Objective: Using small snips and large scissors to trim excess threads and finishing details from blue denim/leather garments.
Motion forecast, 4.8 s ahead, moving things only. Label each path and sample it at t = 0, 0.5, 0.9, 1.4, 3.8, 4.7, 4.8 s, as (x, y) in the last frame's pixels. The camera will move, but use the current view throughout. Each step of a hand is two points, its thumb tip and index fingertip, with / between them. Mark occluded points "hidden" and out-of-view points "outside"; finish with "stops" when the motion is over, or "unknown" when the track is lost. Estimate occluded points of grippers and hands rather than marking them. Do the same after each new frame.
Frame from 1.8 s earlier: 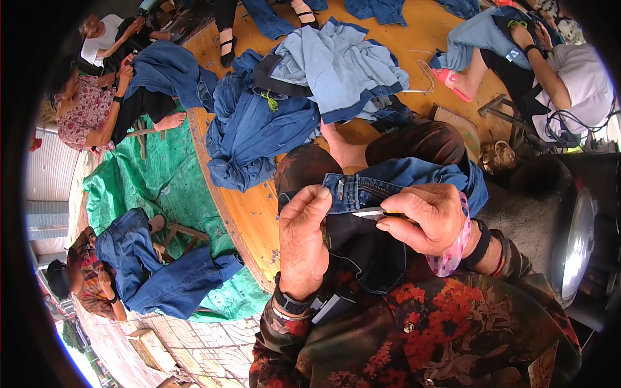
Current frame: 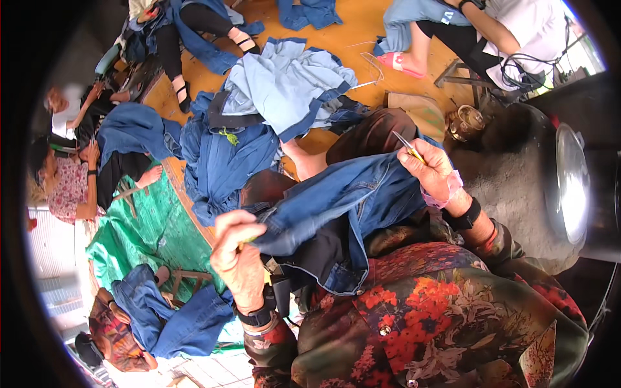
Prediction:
blue denim jeans with green tie: (340, 202) (333, 203) (333, 198) (338, 186) (332, 193) (366, 212) (366, 212)
small yellow cutter: (411, 149) (438, 156) (458, 163) hidden hidden hidden hidden
large blue-handled scissors: hidden hidden hidden hidden (452, 140) (454, 14) (447, 8)
left hand: (265, 231)/(260, 226) (250, 235)/(252, 231) (234, 247)/(235, 237) (208, 251)/(210, 245) (245, 277)/(243, 269) (439, 168)/(411, 110) (437, 160)/(407, 103)
right hand: (401, 157)/(404, 163) (427, 161)/(427, 164) (449, 164)/(449, 165) (425, 209)/(426, 209) (448, 157)/(451, 142) (420, 60)/(413, 25) (407, 51)/(404, 23)

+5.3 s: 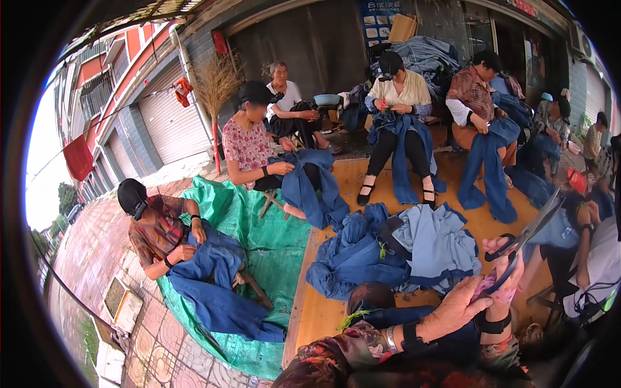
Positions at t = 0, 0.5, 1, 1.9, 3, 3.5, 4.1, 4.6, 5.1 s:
small yellow cutter: hidden hidden hidden hidden hidden (487, 311) (464, 317) (462, 318) (458, 305)
large blue-handled scissors: (519, 242) (518, 243) (518, 240) (529, 236) (523, 243) (513, 245) (488, 247) (442, 261) (436, 276)
left hand: (489, 294)/(489, 277) (474, 297)/(475, 288) (479, 293)/(488, 294) (484, 291)/(485, 292) (479, 290)/(478, 289) (472, 278)/(473, 282) (470, 295)/(477, 286) (468, 296)/(467, 290) (450, 303)/(447, 300)
right hand: (503, 257)/(501, 241) (507, 245)/(502, 237) (510, 257)/(487, 254) (516, 252)/(499, 235) (510, 255)/(495, 239) (495, 263)/(488, 247) (472, 270)/(469, 258) (476, 278)/(476, 250) (526, 246)/(519, 240)

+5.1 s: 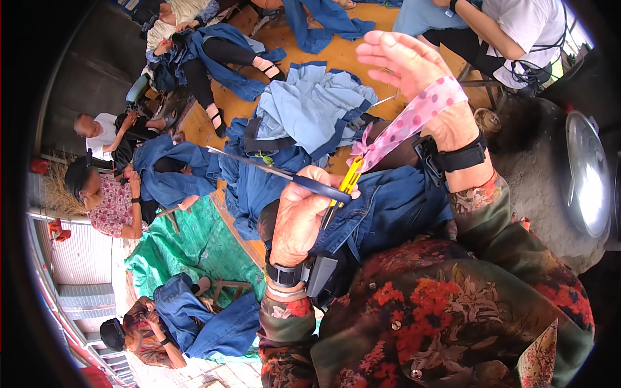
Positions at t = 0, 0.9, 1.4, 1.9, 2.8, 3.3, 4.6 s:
blue denim jeans with green tie: (383, 209) (383, 209) (383, 209) (383, 209) (310, 249) (284, 260) (323, 272)
large blue-handled scissors: (286, 176) (306, 174) (328, 151) (353, 94) (334, 235) (332, 227) (290, 253)
left hand: (333, 192)/(331, 186) (377, 195)/(375, 184) (374, 212)/(375, 190) (260, 295)/(262, 290) (307, 277)/(306, 280) (280, 287)/(268, 281) (285, 270)/(278, 263)
right hand: (383, 43)/(368, 42) (343, 154)/(332, 143) (339, 192)/(328, 178) (387, 140)/(353, 138) (353, 259)/(343, 228) (351, 254)/(342, 225) (317, 276)/(308, 256)

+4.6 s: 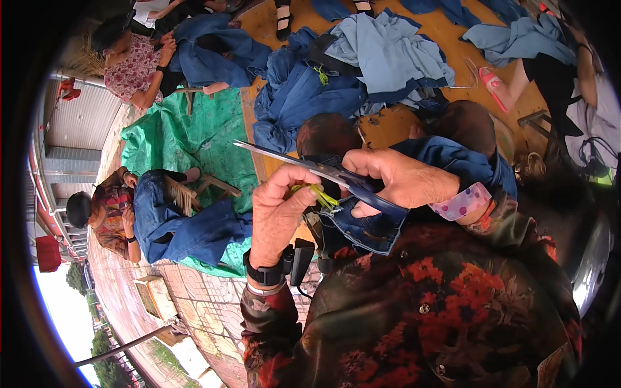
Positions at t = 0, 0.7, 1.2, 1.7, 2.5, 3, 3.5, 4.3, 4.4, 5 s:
blue denim jeans with green tie: (388, 213) (413, 200) (414, 194) (410, 212) (411, 221) (410, 183) (423, 163) (401, 159) stops
large blue-handled scissors: (335, 175) (379, 141) (354, 162) (352, 169) (387, 191) (420, 155) (356, 115) (378, 96) (379, 97) (378, 108)
left hand: (318, 192)/(314, 180) (372, 176)/(379, 176) (352, 219)/(343, 226) (363, 232)/(366, 212) (287, 165)/(297, 150) (363, 160)/(357, 143) (366, 145)/(360, 122) (361, 143)/(369, 119) (360, 143)/(369, 120) (368, 161)/(371, 152)
right hand: (353, 215)/(352, 188) (387, 195)/(382, 166) (376, 202)/(375, 172) (374, 198)/(369, 174) (407, 207)/(414, 182) (424, 195)/(436, 178) (385, 155)/(399, 121) (391, 140)/(406, 115) (391, 141)/(406, 117) (392, 147)/(406, 128)

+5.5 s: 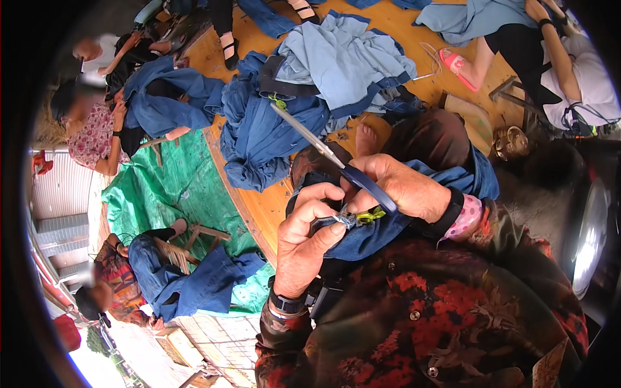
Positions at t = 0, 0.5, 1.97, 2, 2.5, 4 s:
blue denim jeans with green tie: (378, 228) (370, 224) (366, 217) (365, 217) (363, 218) (368, 224)
large blue-handled scissors: (335, 161) (344, 155) (388, 194) (388, 194) (388, 196) (356, 155)
left hand: (348, 224)/(339, 222) (332, 208)/(337, 198) (345, 211)/(341, 195) (345, 212)/(342, 195) (348, 213)/(343, 197) (341, 219)/(332, 201)
right hand: (352, 210)/(348, 198) (350, 198)/(357, 173) (414, 219)/(414, 177) (413, 218)/(413, 176) (415, 217)/(414, 181) (370, 203)/(385, 174)

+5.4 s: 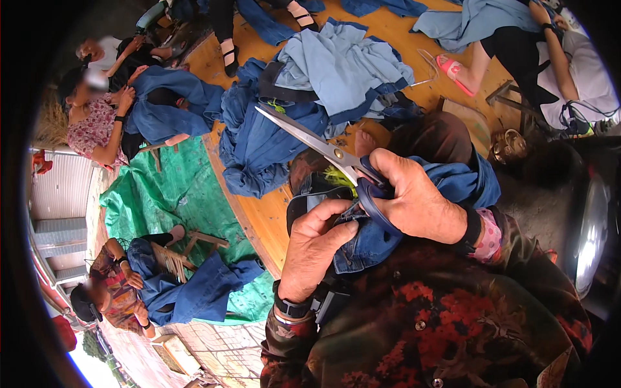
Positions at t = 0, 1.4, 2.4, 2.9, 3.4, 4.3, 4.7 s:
blue denim jeans with green tie: (374, 238) (395, 202) (421, 195) (394, 201) (363, 200) stops
large blue-handled scissors: (340, 155) (344, 171) (348, 184) (340, 165) (354, 127) (345, 123) (374, 177)
left hand: (354, 223)/(356, 203) (360, 220)/(358, 211) (349, 242)/(352, 232) (344, 215)/(348, 204) (334, 196)/(333, 186) (343, 192)/(343, 183) (336, 192)/(335, 179)
right hand: (363, 195)/(371, 176) (370, 201)/(377, 175) (358, 223)/(358, 209) (351, 198)/(341, 192) (354, 174)/(358, 159) (354, 166)/(360, 150) (396, 202)/(402, 162)

